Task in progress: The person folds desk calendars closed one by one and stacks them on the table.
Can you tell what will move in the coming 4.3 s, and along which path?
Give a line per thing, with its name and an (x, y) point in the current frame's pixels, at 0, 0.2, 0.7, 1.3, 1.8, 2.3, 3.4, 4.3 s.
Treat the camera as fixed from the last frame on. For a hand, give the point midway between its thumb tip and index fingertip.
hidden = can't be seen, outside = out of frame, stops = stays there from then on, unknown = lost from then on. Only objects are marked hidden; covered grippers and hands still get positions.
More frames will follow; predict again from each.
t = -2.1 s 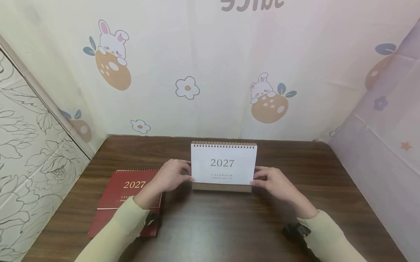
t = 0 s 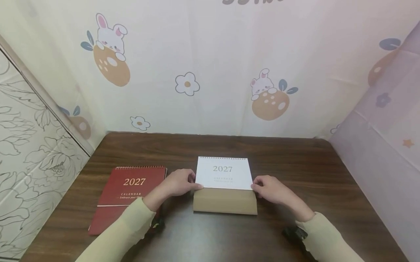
left hand: (205, 185) (204, 184) (207, 187) (219, 203) (219, 204) (219, 204) (204, 185) (204, 185)
right hand: (258, 189) (259, 188) (258, 186) (246, 202) (245, 203) (245, 204) (259, 194) (260, 195)

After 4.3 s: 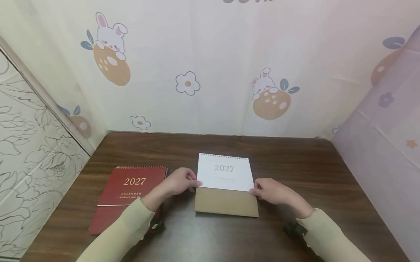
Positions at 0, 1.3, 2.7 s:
white 2027 desk calendar: (226, 183) (187, 186) hidden
left hand: (204, 185) (165, 182) unknown
right hand: (261, 195) (222, 200) unknown

